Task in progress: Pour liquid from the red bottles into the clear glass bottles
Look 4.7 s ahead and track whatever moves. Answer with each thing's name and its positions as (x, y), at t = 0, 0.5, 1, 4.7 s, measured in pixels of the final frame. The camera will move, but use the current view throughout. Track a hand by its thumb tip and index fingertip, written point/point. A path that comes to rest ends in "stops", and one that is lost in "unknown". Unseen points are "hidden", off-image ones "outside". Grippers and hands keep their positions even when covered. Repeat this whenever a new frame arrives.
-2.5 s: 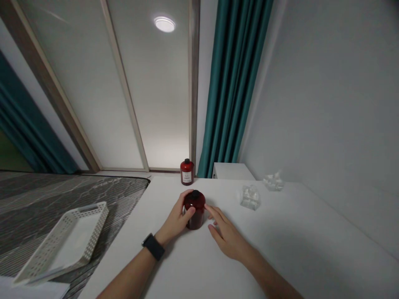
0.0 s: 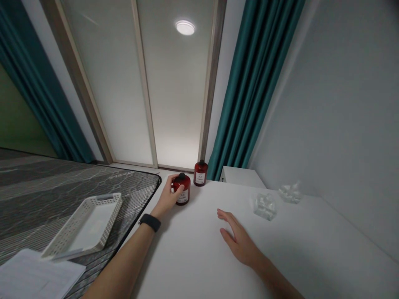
red bottle with black cap and white label: (182, 189) (181, 189) (180, 188) (170, 170)
red bottle with black cap and white label: (200, 174) (200, 174) (199, 174) (184, 172)
left hand: (182, 184)/(180, 175) (181, 185)/(179, 176) (181, 186)/(178, 176) (172, 183)/(170, 174)
right hand: (223, 228)/(217, 211) (209, 181)/(210, 172) (199, 168)/(202, 162) (183, 185)/(187, 171)

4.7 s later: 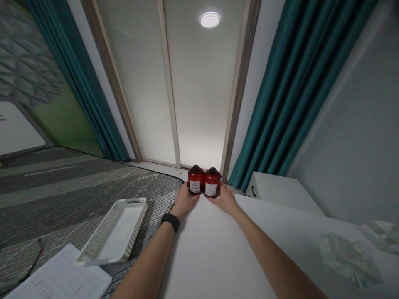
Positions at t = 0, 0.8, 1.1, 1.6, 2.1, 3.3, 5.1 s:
clear faceted glass bottle: (349, 259) (349, 259) (349, 259) (349, 259) (349, 259) (350, 254) (330, 248)
right hand: (210, 198)/(215, 181) (210, 198)/(215, 181) (211, 199)/(219, 177) (217, 207)/(226, 184) (227, 222)/(233, 195) (368, 263)/(372, 240) (346, 267)/(354, 242)

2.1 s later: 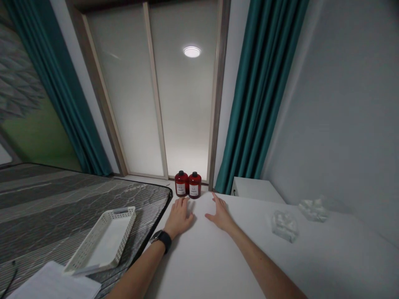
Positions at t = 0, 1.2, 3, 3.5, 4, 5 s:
clear faceted glass bottle: (284, 226) (285, 222) (280, 224) (296, 228) (312, 225) (320, 224)
left hand: (190, 214)/(191, 200) (266, 228)/(268, 213) (280, 234)/(281, 209) (279, 226)/(282, 216) (280, 226)/(284, 220) (298, 209)/(302, 198)
right hand: (208, 215)/(212, 193) (286, 221)/(286, 206) (283, 231)/(287, 214) (303, 234)/(304, 217) (319, 232)/(322, 217) (326, 227)/(336, 215)

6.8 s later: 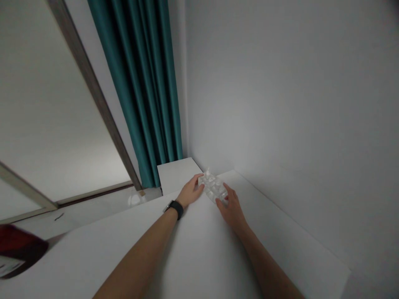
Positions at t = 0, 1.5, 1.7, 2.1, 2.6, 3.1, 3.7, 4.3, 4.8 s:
left hand: (203, 186)/(205, 176) (203, 192)/(202, 177) (203, 192)/(203, 177) (204, 193)/(203, 177) (194, 184)/(195, 176) (192, 188)/(195, 187) (186, 211)/(189, 207) (150, 229)/(155, 220) outside/(61, 296)
right hand: (218, 199)/(223, 184) (219, 198)/(218, 178) (220, 196)/(218, 179) (219, 198)/(215, 180) (215, 202)/(219, 175) (215, 198)/(223, 174) (217, 205)/(230, 180) (188, 229)/(197, 196) (103, 286)/(102, 267)

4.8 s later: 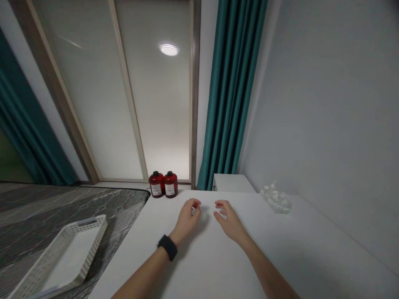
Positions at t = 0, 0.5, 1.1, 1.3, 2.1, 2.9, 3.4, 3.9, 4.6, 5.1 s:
left hand: (198, 207)/(201, 206) (197, 228)/(203, 221) (199, 229)/(203, 224) (199, 230)/(203, 226) (199, 229)/(203, 225) (201, 229)/(202, 226) (203, 231)/(203, 227) (203, 231)/(203, 233) (210, 223)/(211, 228) (211, 222)/(211, 230)
right hand: (216, 212)/(214, 204) (215, 232)/(209, 221) (216, 235)/(209, 224) (217, 235)/(209, 224) (216, 233)/(211, 223) (217, 231)/(211, 223) (217, 233)/(210, 224) (217, 233)/(211, 224) (210, 224)/(210, 227) (209, 224)/(210, 230)

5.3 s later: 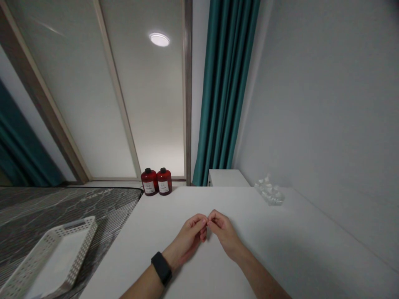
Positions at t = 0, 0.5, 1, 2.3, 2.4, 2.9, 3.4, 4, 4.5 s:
clear faceted glass bottle: (274, 196) (274, 196) (274, 196) (278, 193) (278, 193) (278, 192) (272, 196) (247, 207) (217, 209)
clear glass bottle with stopper: (264, 185) (264, 185) (264, 185) (264, 185) (264, 185) (262, 182) (244, 193) (209, 222) (201, 218)
left hand: (207, 219)/(207, 226) (211, 220)/(211, 224) (210, 221)/(207, 227) (256, 187)/(256, 191) (256, 182)/(257, 185) (268, 181)/(266, 179) (250, 190)/(249, 188) (215, 217)/(216, 212) (205, 214)/(207, 210)
right hand: (204, 221)/(208, 225) (208, 222)/(213, 225) (214, 222)/(214, 223) (273, 195)/(282, 191) (272, 196)/(281, 191) (271, 198)/(280, 192) (270, 203)/(275, 192) (246, 212)/(248, 199) (217, 216)/(220, 202)

